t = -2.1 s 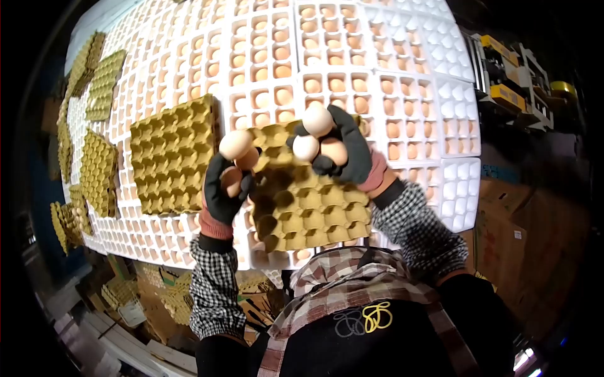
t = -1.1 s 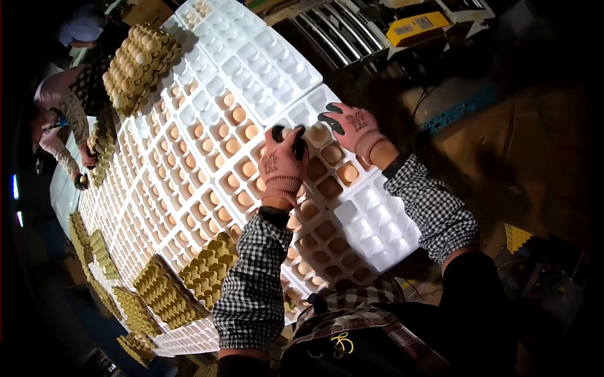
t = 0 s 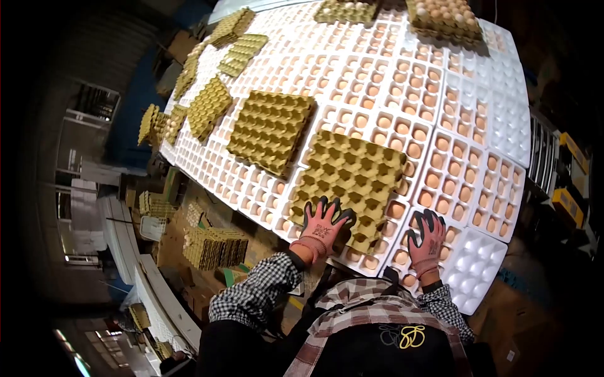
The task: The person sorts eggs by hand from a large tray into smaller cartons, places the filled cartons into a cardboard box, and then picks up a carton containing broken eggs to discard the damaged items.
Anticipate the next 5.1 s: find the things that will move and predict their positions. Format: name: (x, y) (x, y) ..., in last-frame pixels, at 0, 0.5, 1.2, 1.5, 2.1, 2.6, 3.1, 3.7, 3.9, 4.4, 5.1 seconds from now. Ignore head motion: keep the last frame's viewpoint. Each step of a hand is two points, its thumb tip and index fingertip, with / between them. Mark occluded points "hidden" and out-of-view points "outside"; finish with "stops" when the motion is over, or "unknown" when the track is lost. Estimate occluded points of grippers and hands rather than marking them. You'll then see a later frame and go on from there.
empty olive pulp egg tray: (347, 187) (246, 120) (276, 124) (236, 111) (215, 107) (181, 114) (143, 123) (146, 126) (142, 121) (147, 128) (149, 128)
short stack of pulp egg trays: (271, 130) (272, 136) (274, 143) (232, 115) (212, 112) (178, 118) (140, 127) (144, 130) (141, 126) (146, 131) (149, 133)
short stack of pulp egg trays: (209, 108) (209, 108) (209, 108) (209, 108) (209, 115) (175, 120) (140, 129) (144, 132) (141, 128) (146, 132) (150, 134)
left hand: (338, 244)/(350, 214) (280, 150)/(272, 125) (244, 133)/(233, 128) (209, 131)/(213, 126) (202, 130)/(201, 133) (169, 140)/(164, 140) (139, 147)/(136, 149) (138, 137)/(137, 142) (133, 136)/(133, 140) (147, 141)/(145, 146) (149, 141)/(148, 146)
right hand: (411, 235)/(421, 218) (409, 236)/(420, 219) (304, 147)/(311, 143) (258, 131)/(261, 130) (224, 89)/(228, 91) (195, 103)/(199, 104) (154, 104)/(152, 104) (146, 104)/(149, 103) (146, 101)/(148, 101) (147, 110)/(150, 110) (148, 110)/(152, 107)

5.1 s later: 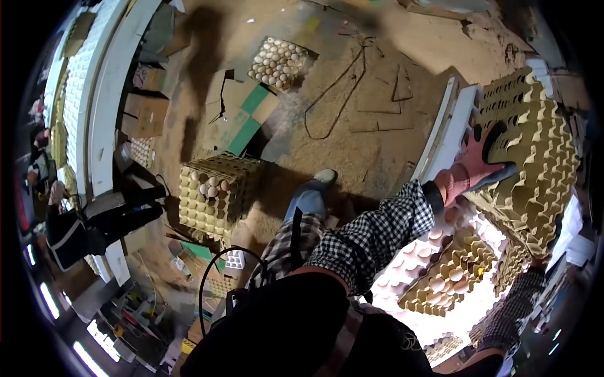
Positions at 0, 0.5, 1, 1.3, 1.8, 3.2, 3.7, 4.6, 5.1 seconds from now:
empty olive pulp egg tray: (533, 165) (471, 316) (180, 372) (188, 368) (170, 353) (214, 290) (207, 324) hidden hidden
short stack of pulp egg trays: (524, 165) (456, 308) (178, 363) (185, 359) (172, 351) (214, 290) (207, 323) hidden hidden
short stack of pulp egg trays: (519, 163) (460, 289) (177, 357) (184, 354) (173, 349) (214, 290) (207, 323) hidden hidden
tall stack of pulp egg trays: (510, 151) (465, 231) (195, 328) (195, 329) (180, 337) (215, 290) (206, 323) hidden hidden
left hand: (499, 177)/(493, 123) (371, 312)/(390, 228) (175, 332)/(167, 321) (170, 320)/(172, 306) (182, 348)/(181, 339) (224, 301)/(225, 303) (216, 346)/(219, 341) outside outside
right hand: (558, 212)/(555, 203) (495, 321)/(507, 289) (154, 308)/(152, 288) (164, 328)/(165, 312) (171, 347)/(171, 335) (209, 279)/(210, 276) (205, 319)/(208, 320) outside/(230, 376) outside

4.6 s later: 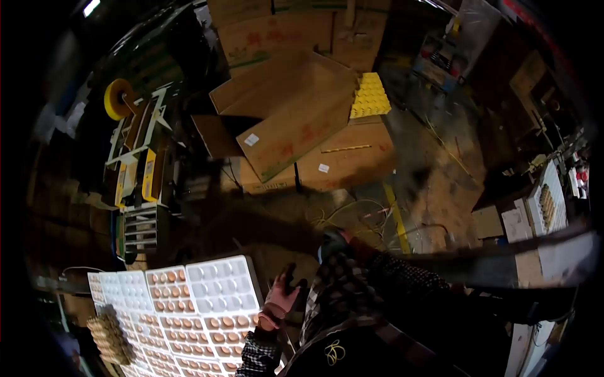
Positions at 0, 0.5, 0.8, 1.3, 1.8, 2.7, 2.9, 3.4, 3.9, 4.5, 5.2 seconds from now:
empty cardboard box: (283, 113) (277, 95) (296, 97) (407, 125) (441, 187) stops
cardboard box of eggs: (347, 156) (347, 156) (347, 156) (347, 156) (351, 146) (348, 142) (350, 149) stops
yellow egg tray: hidden hidden hidden hidden hidden (364, 126) (363, 133) (361, 127) (378, 78) (375, 69) (353, 99)
yellow egg tray: hidden hidden hidden hidden hidden (337, 114) (337, 114) (332, 114) (375, 70) (380, 63) (353, 99)
pulp tray of brown eggs: hidden hidden hidden hidden hidden hidden hidden hidden (388, 112) (388, 112) (359, 153)
left hand: (297, 286)/(288, 267) (223, 145)/(225, 149) (208, 139)/(209, 142) (332, 60)/(333, 58) (333, 158)/(325, 155) (339, 162)/(333, 164) (342, 159)/(321, 154) (324, 140)/(317, 136) (376, 105)/(366, 91) (374, 87)/(377, 72) (349, 142)/(349, 138)
right hand: (335, 246)/(326, 230) (321, 90)/(319, 92) (344, 112)/(340, 115) (469, 176)/(468, 169) (426, 174)/(422, 172) (365, 134)/(366, 138) (377, 154)/(390, 153) (380, 147)/(391, 146) (385, 104)/(386, 107) (394, 102)/(391, 102) (371, 169)/(372, 173)

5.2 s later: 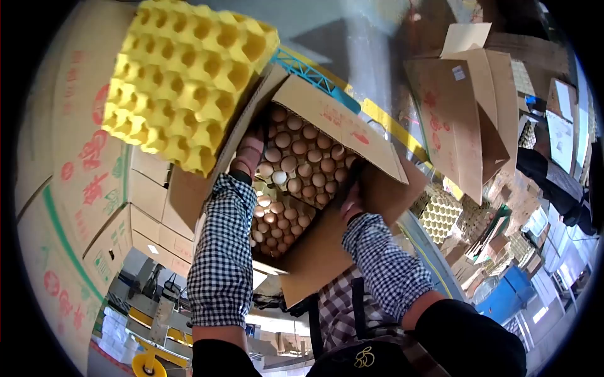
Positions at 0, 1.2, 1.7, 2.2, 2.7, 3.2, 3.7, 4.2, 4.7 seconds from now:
pulp tray of brown eggs: (304, 156) (304, 171) (265, 329) outside outside (351, 368) stops
left hand: (264, 133)/(257, 120) (252, 150)/(250, 128) outside/(194, 350) outside (368, 376)/(362, 372) outside (358, 376)/outside outside outside
right hand: (348, 177)/(349, 169) (368, 181)/(368, 168) (392, 306)/(363, 268) outside outside outside stops

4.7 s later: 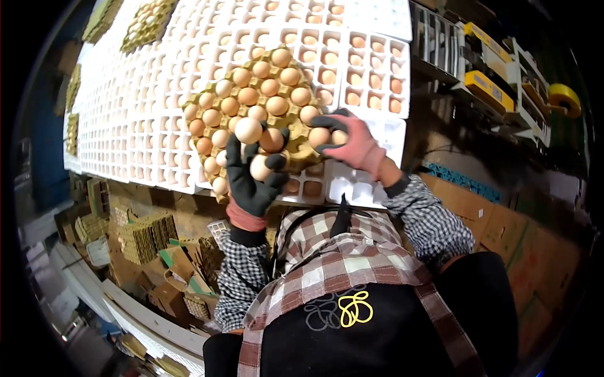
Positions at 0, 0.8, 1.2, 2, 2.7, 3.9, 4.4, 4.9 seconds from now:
handful of eggs: (261, 143) (339, 137) (353, 128) hidden hidden hidden hidden hidden
handful of eggs: (327, 138) (390, 135) (390, 153) (354, 119) (354, 119) hidden hidden hidden
handful of eggs: hidden hidden hidden (319, 74) (280, 54) hidden hidden hidden
handful of eggs: hidden hidden hidden hidden hidden (215, 174) (203, 168) (212, 149)
handful of eggs: hidden hidden hidden hidden hidden (241, 168) (231, 164) (253, 137)
left hand: (231, 140)/(260, 124) (340, 143)/(332, 124) (354, 142)/(358, 113) (261, 101)/(256, 80) (255, 88)/(256, 80) (234, 212)/(224, 182) (212, 189)/(202, 163) (232, 178)/(223, 154)
right hand: (327, 146)/(319, 122) (385, 136)/(388, 128) (378, 161)/(388, 139) (311, 77)/(304, 66) (287, 55)/(283, 38) (308, 204)/(308, 178) (240, 193)/(229, 173) (257, 159)/(248, 137)

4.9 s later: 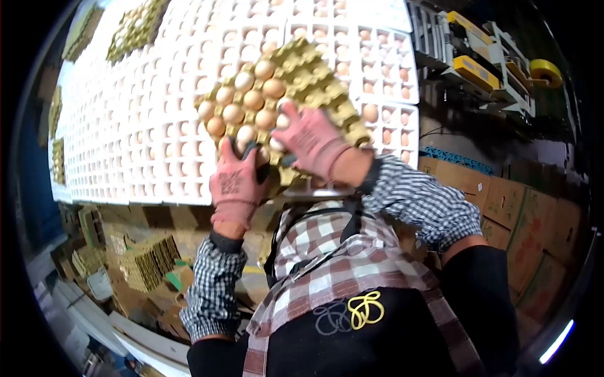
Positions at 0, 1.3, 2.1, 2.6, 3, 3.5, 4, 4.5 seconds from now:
handful of eggs: (241, 146) (355, 1) hidden hidden hidden hidden hidden hidden
handful of eggs: (283, 130) (387, 15) hidden hidden hidden hidden hidden hidden
handful of eggs: hidden hidden (230, 132) (206, 143) (209, 127) (268, 52) outside outside
handful of eggs: hidden hidden (272, 100) (264, 110) (272, 75) (339, 47) outside outside
left hand: (267, 176)/(254, 151) (366, 13)/outside (243, 157)/(231, 128) (212, 156)/(200, 132) (212, 138)/(204, 116) (242, 42)/(278, 40) outside outside
right hand: (292, 152)/(281, 130) (391, 10)/(391, 1) (324, 103)/(316, 82) (272, 119)/(260, 110) (280, 86)/(270, 70) (360, 38)/(330, 38) outside outside

